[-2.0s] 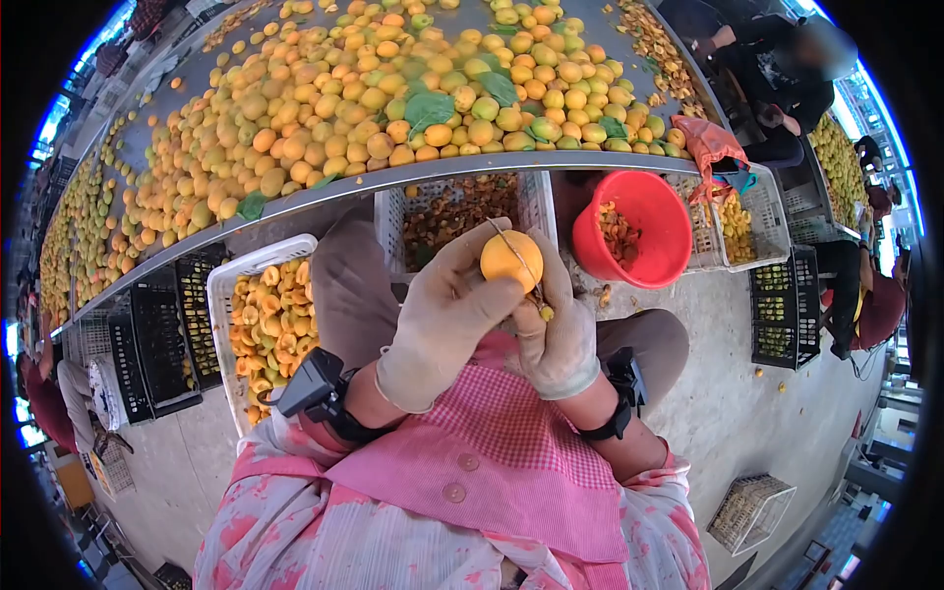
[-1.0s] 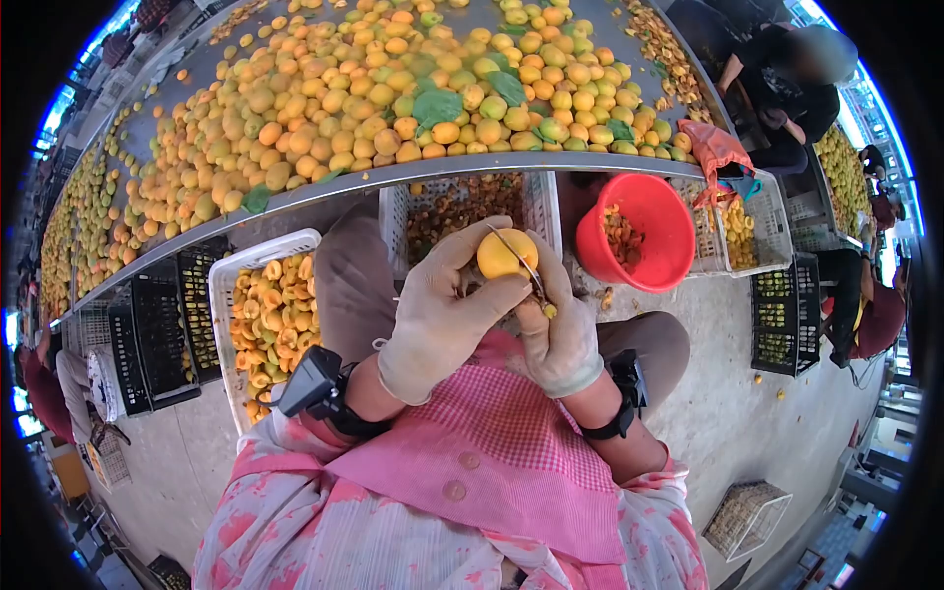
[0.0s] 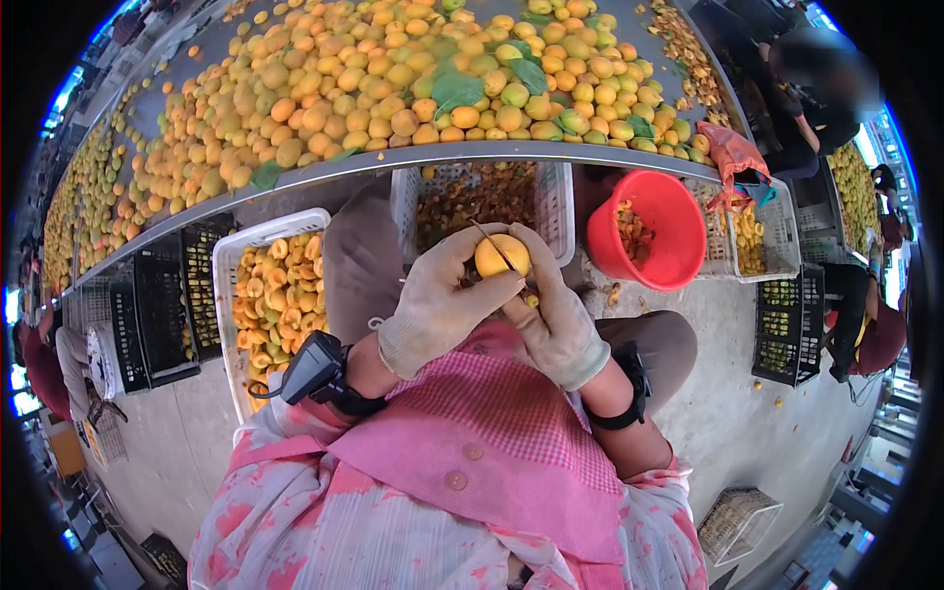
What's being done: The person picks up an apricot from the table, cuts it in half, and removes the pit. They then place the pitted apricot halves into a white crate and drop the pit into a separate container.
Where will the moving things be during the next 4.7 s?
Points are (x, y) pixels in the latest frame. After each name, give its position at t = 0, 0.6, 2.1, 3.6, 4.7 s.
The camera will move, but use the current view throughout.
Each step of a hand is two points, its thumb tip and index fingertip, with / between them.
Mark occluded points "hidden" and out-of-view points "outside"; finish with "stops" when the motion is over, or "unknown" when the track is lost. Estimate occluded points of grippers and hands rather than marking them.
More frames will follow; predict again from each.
curved knife with red handle: (525, 288) (500, 284) (484, 307) (394, 276) (489, 284)
orange apricot: (501, 258) (480, 259) (468, 290) (321, 257) (282, 246)
left hand: (514, 279)/(513, 239) (484, 272)/(487, 236) (485, 313)/(469, 281) (316, 270)/(324, 255) (255, 230)/(282, 231)
right hand: (502, 299)/(523, 225) (480, 297)/(503, 226) (458, 339)/(456, 261) (376, 300)/(373, 230) (487, 249)/(469, 276)

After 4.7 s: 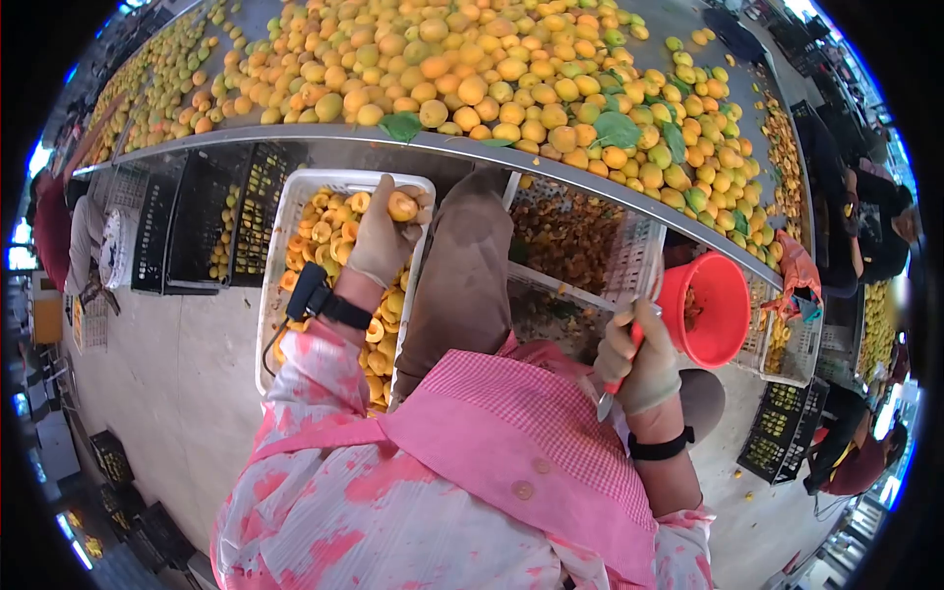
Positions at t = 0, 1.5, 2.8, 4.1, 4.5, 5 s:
curved knife with red handle: (637, 330) (795, 359) (673, 265) (757, 312) (756, 318) (748, 321)
orange apricot: (403, 206) (679, 358) (601, 207) hidden hidden hidden
left hand: (378, 178)/(409, 191) (698, 321)/(692, 328) (612, 220)/(606, 193) (724, 153)/(740, 142) (712, 162)/(715, 142) (714, 163)/(719, 141)
right hand: (643, 300)/(625, 318) (788, 328)/(763, 360) (663, 251)/(655, 240) (754, 300)/(742, 291) (754, 305)/(741, 292) (746, 310)/(736, 297)

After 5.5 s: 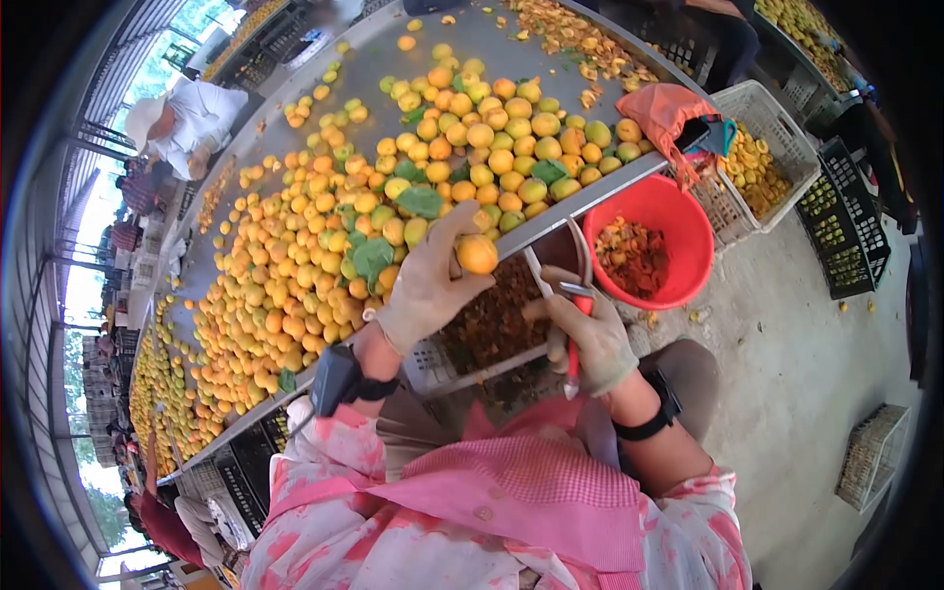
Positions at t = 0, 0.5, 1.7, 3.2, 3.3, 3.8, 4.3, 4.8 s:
curved knife with red handle: (583, 302) (498, 394) (457, 451) (455, 454) (456, 452) (451, 454) (452, 451) (432, 443)
yellow-orange apricot: (475, 254) (446, 384) (408, 442) (423, 439) (422, 439) (416, 437) (420, 440) (409, 435)
left hand: (485, 282)/(470, 211) (453, 421)/(451, 354) (433, 468)/(407, 410) (431, 469)/(422, 412) (431, 471)/(422, 413) (409, 462)/(430, 423) (418, 472)/(424, 421) (421, 462)/(393, 409)
right hand: (554, 298)/(546, 282) (460, 414)/(453, 348) (456, 428)/(446, 457) (447, 475)/(452, 414) (447, 469)/(454, 409) (440, 471)/(450, 409) (435, 468)/(446, 402) (415, 467)/(424, 405)

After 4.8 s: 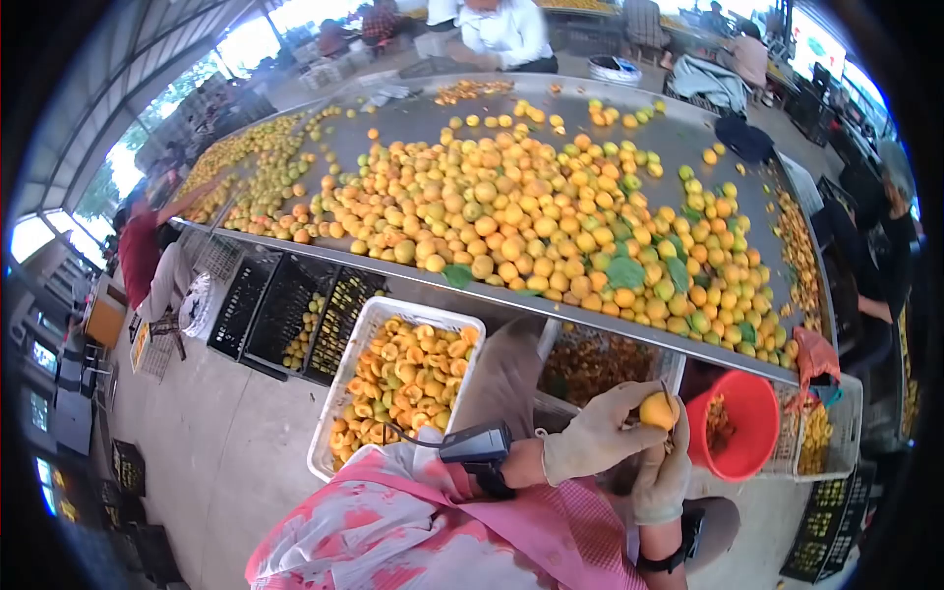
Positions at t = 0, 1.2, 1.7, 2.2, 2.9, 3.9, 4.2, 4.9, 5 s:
curved knife with red handle: (671, 428) (661, 418) (656, 434) (652, 433) (644, 431) (591, 432) (600, 446) (598, 424) (592, 419)
yellow-orange apricot: (659, 412) (649, 403) (647, 408) (643, 407) (636, 409) (576, 421) (590, 432) (587, 407) (579, 403)
apricot half: hidden hidden hidden hidden hidden hidden (564, 429) (450, 363) (438, 354)
left hand: (654, 435)/(661, 387) (653, 421)/(656, 387) (651, 427)/(651, 392) (648, 429)/(649, 389) (641, 425)/(645, 393) (583, 441)/(575, 415) (577, 446)/(584, 428) (457, 370)/(455, 357) (439, 361)/(434, 346)
right hand: (653, 436)/(674, 401) (643, 431)/(671, 389) (639, 438)/(676, 399) (635, 438)/(669, 398) (627, 435)/(663, 396) (562, 456)/(574, 404) (570, 459)/(580, 410) (580, 432)/(586, 383) (574, 430)/(577, 381)

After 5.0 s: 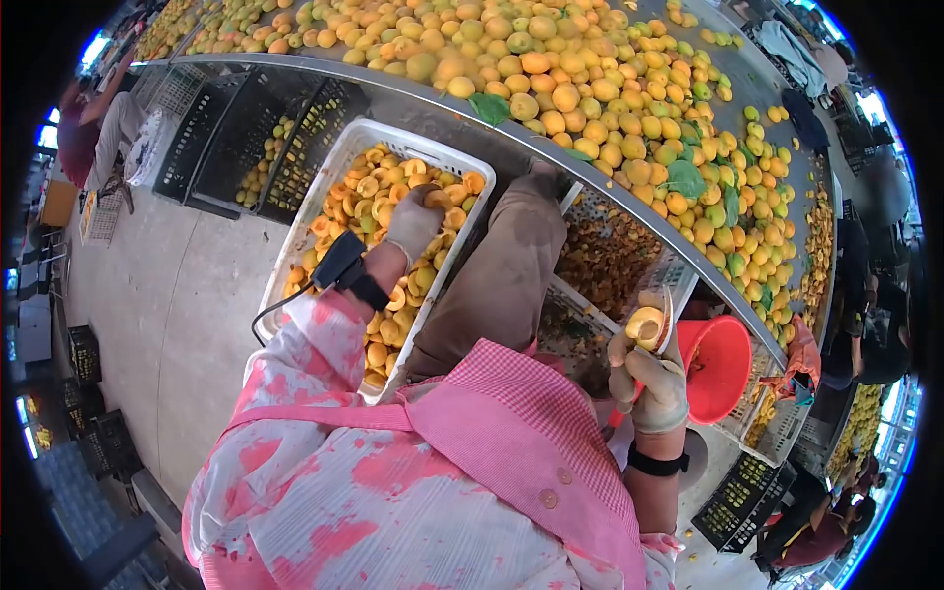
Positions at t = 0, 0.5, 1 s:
curved knife with red handle: (658, 351) (643, 344) (660, 375)
yellow-orange apricot: (646, 326) (633, 309) (658, 326)
left hand: (439, 209)/(433, 188) (472, 183)/(473, 166) (660, 333)/(663, 325)
right hand: (638, 360)/(645, 295) (624, 343)/(628, 279) (652, 374)/(662, 326)

